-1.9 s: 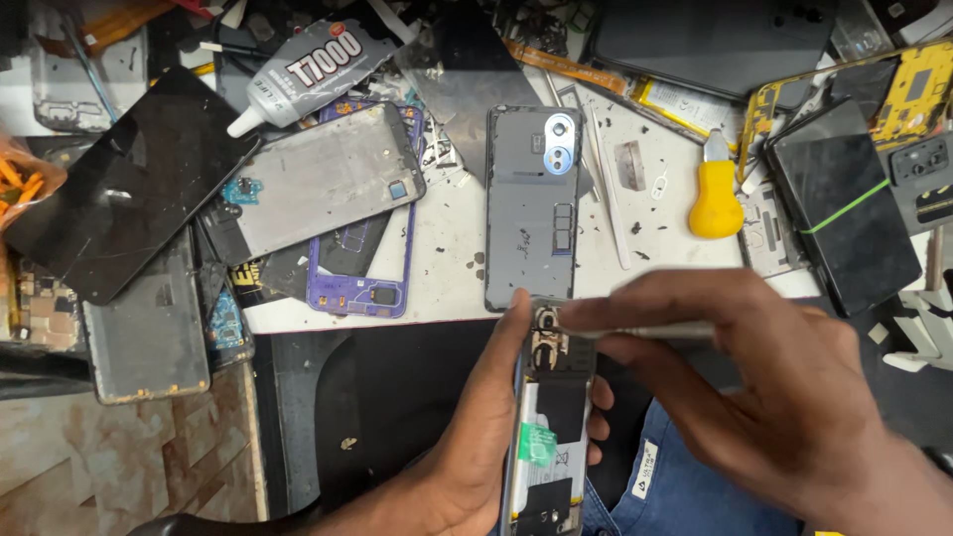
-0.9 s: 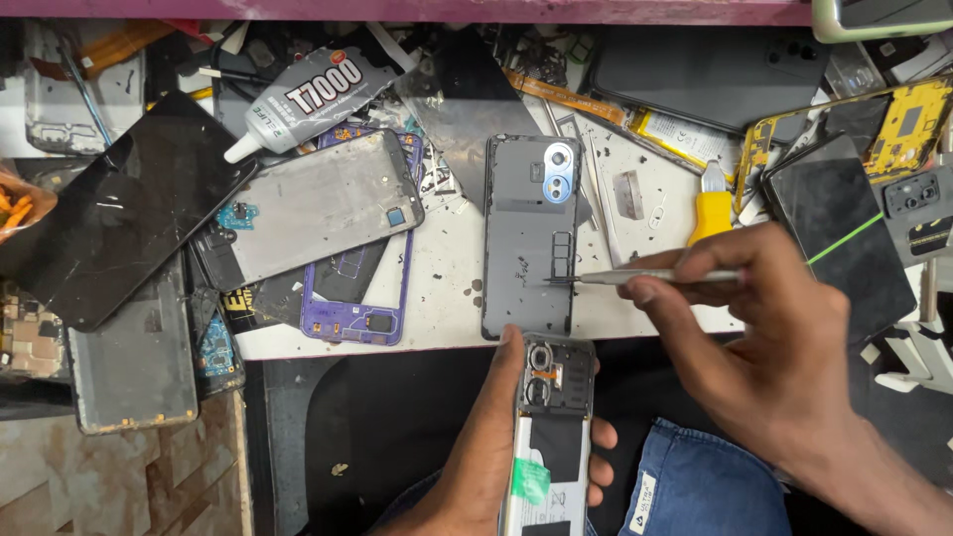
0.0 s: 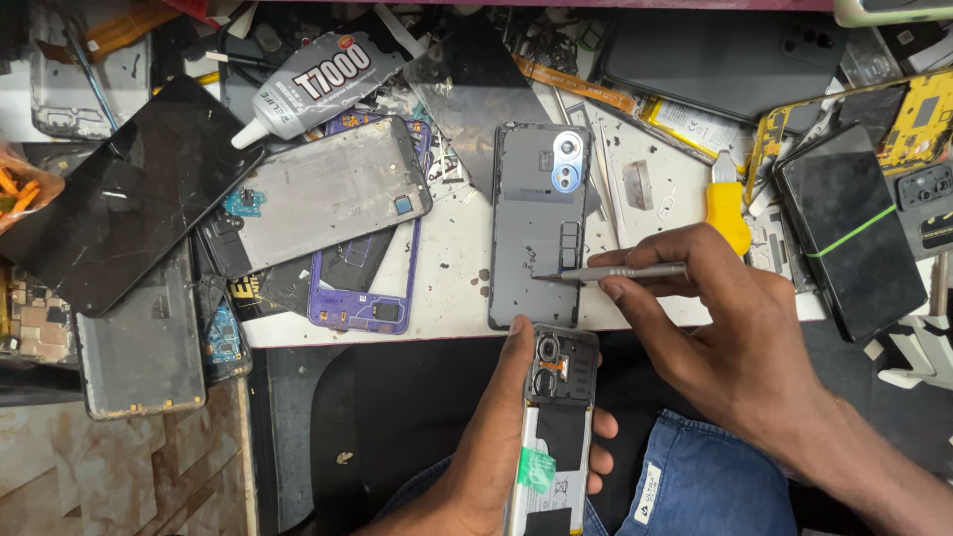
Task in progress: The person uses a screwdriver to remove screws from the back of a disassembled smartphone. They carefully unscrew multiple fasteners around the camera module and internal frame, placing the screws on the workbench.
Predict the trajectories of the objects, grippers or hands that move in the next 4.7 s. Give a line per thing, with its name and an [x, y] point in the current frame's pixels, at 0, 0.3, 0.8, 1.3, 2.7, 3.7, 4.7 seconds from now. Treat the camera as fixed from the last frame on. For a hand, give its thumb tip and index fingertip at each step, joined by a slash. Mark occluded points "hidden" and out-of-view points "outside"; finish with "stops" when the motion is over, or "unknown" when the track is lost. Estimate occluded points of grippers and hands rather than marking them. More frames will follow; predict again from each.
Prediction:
opened smartphone with exposed battery: [554, 456] [553, 452] [548, 443] [552, 433] stops
silver precision screwdriver with red cap: [633, 271] [633, 271] [646, 274] [649, 316] [637, 326] [640, 356] [645, 374]
left hand: [512, 323]/[599, 374] [509, 322]/[597, 373] [497, 312]/[591, 357] [489, 306]/[594, 360] [487, 303]/[602, 352] [495, 303]/[593, 357] [510, 307]/[599, 343]
right hand: [619, 288]/[638, 257] [625, 289]/[647, 256] [654, 283]/[679, 251] [658, 329]/[667, 285] [639, 346]/[648, 302] [646, 374]/[665, 348] [599, 414]/[636, 337]

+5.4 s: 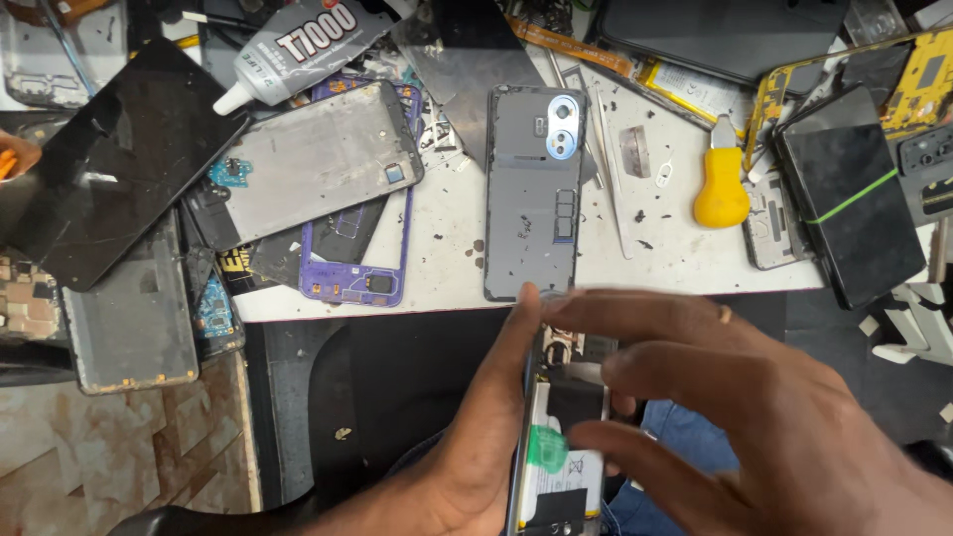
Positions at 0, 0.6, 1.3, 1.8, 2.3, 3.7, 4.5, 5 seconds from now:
opened smartphone with exposed battery: [563, 432] [561, 460] [552, 423] [537, 406] stops
silver precision screwdriver with red cap: [633, 372] [646, 268] [661, 253] [666, 288] [646, 303] [640, 299] [640, 300] [644, 317]
left hand: [522, 290]/[619, 341] [528, 319]/[613, 372] [487, 295]/[590, 344] [451, 275]/[584, 316] [459, 277]/[591, 332] stops
right hand: [592, 408]/[624, 386] [666, 278]/[667, 265] [685, 255]/[694, 237] [688, 289]/[688, 261] [670, 308]/[669, 281] [666, 296]/[664, 266] [667, 303]/[665, 272] [663, 311]/[667, 283]

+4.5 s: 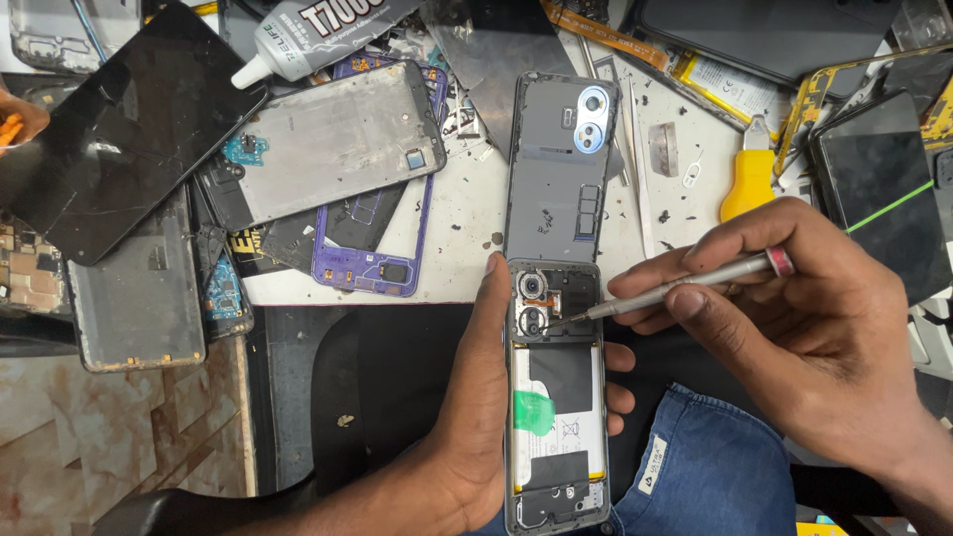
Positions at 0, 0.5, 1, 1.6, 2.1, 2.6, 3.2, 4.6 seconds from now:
opened smartphone with exposed battery: [557, 398] [558, 398] [560, 400] [566, 407] [565, 399] [567, 389] [568, 421] [558, 393]
silver precision screwdriver with red cap: [670, 292] [672, 310] [659, 353] [675, 333] [670, 338] [680, 329] [667, 230] [681, 219]
left hand: [484, 261]/[611, 318] [487, 261]/[607, 321] [506, 263]/[608, 328] [521, 263]/[628, 343] [510, 251]/[622, 334] [500, 248]/[625, 317] [506, 286]/[595, 336] [491, 261]/[595, 309]
right hand: [698, 296]/[698, 263] [692, 305]/[698, 276] [651, 396]/[675, 342] [622, 371]/[671, 293] [615, 372]/[693, 315] [658, 342]/[739, 330] [682, 255]/[690, 240] [707, 220]/[713, 205]

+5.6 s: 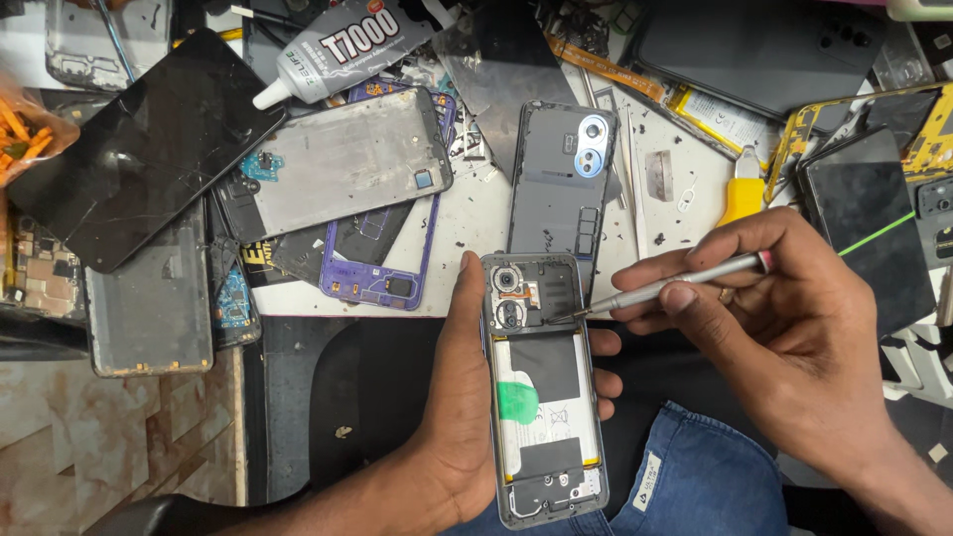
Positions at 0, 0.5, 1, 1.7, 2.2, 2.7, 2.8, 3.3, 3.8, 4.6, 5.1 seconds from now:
opened smartphone with exposed battery: [542, 387] [540, 389] [542, 386] [552, 379] [558, 380] [561, 383] [561, 382] [567, 382] [561, 385] [563, 405] [563, 400]
silver precision screwdriver with red cap: [663, 289] [661, 291] [661, 288] [701, 301] [736, 351] [735, 387] [712, 388] [705, 391] [730, 350] [702, 350] [722, 356]
left hand: [457, 261]/[597, 311] [455, 262]/[595, 312] [458, 258]/[597, 308] [562, 313]/[611, 306] [570, 336]/[610, 317] [575, 341]/[615, 325] [576, 344]/[617, 330] [584, 346]/[622, 346] [588, 348]/[609, 356] [588, 364]/[618, 361] [582, 365]/[610, 362]
right hand: [690, 292]/[700, 257] [691, 290]/[701, 256] [690, 287]/[700, 253] [720, 308]/[745, 274] [779, 345]/[791, 323] [731, 404]/[737, 388] [722, 415]/[723, 398] [700, 427]/[699, 437] [684, 401]/[776, 313] [670, 380]/[731, 330] [636, 365]/[714, 326]

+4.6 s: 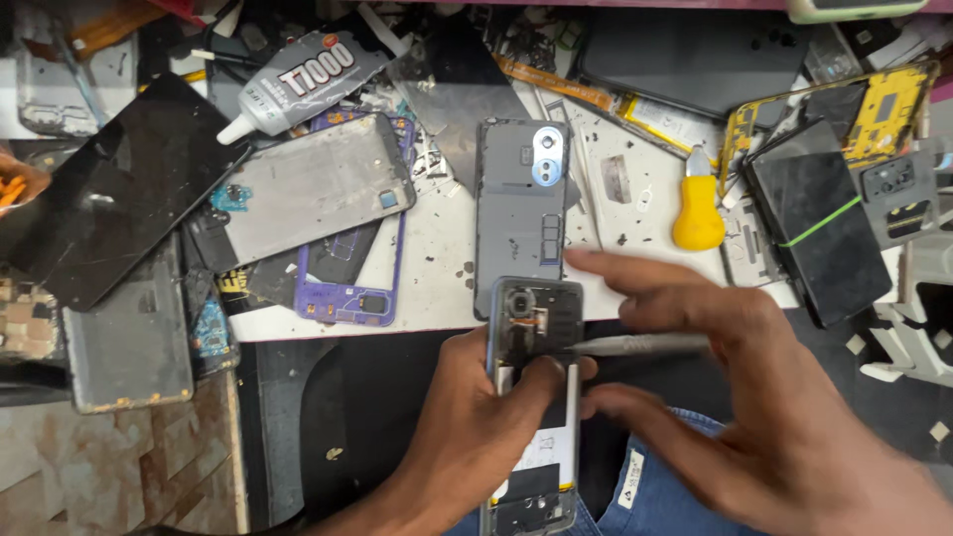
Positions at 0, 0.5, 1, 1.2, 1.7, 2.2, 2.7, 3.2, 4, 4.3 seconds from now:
opened smartphone with exposed battery: [533, 408] [533, 403] [540, 409] [539, 408] [549, 414] [578, 403] [566, 348] [463, 389] [420, 377] [434, 383]
silver precision screwdriver with red cap: [655, 344] [668, 349] [757, 304] [746, 321] [693, 404] [754, 401] [813, 366] [651, 515] [615, 256] [606, 255]
left hand: [554, 366]/[583, 360] [549, 367]/[576, 362] [563, 370]/[592, 353] [548, 383]/[589, 354] [564, 391]/[606, 340] [580, 425]/[605, 337] [533, 367]/[517, 298] [450, 279]/[490, 279] [440, 285]/[459, 285] [465, 293]/[473, 298]
right hand: [628, 375]/[678, 322] [591, 365]/[657, 321] [716, 303]/[789, 256] [743, 229]/[748, 229] [602, 325]/[597, 342] [643, 303]/[652, 352] [686, 345]/[679, 342] [602, 529]/[579, 515] [608, 265]/[646, 248] [600, 260]/[635, 239]

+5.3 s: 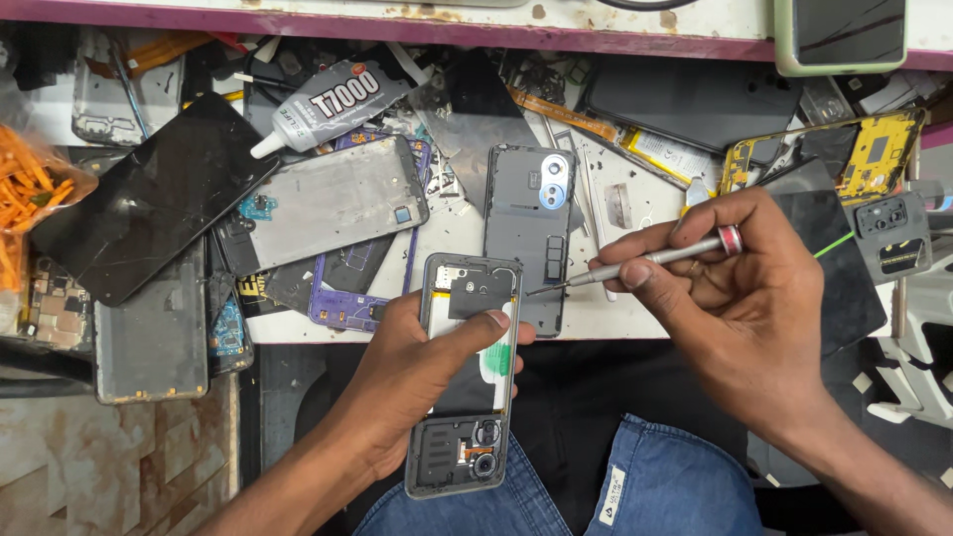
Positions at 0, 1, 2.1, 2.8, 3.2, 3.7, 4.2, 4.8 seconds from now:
opened smartphone with exposed battery: [463, 375] [471, 378] [472, 381] [472, 380] [472, 380] [474, 378] [480, 380] [481, 390]
silver precision screwdriver with red cap: [640, 264] [638, 262] hidden [636, 258] [637, 259] [630, 282] [621, 302] [614, 288]
left hand: [504, 316]/[512, 314] [514, 325]/[517, 320] [512, 321]/[520, 320] [511, 321]/[518, 318] [514, 321]/[518, 317] [514, 322]/[521, 319] [518, 325]/[524, 315] [522, 329]/[531, 324]

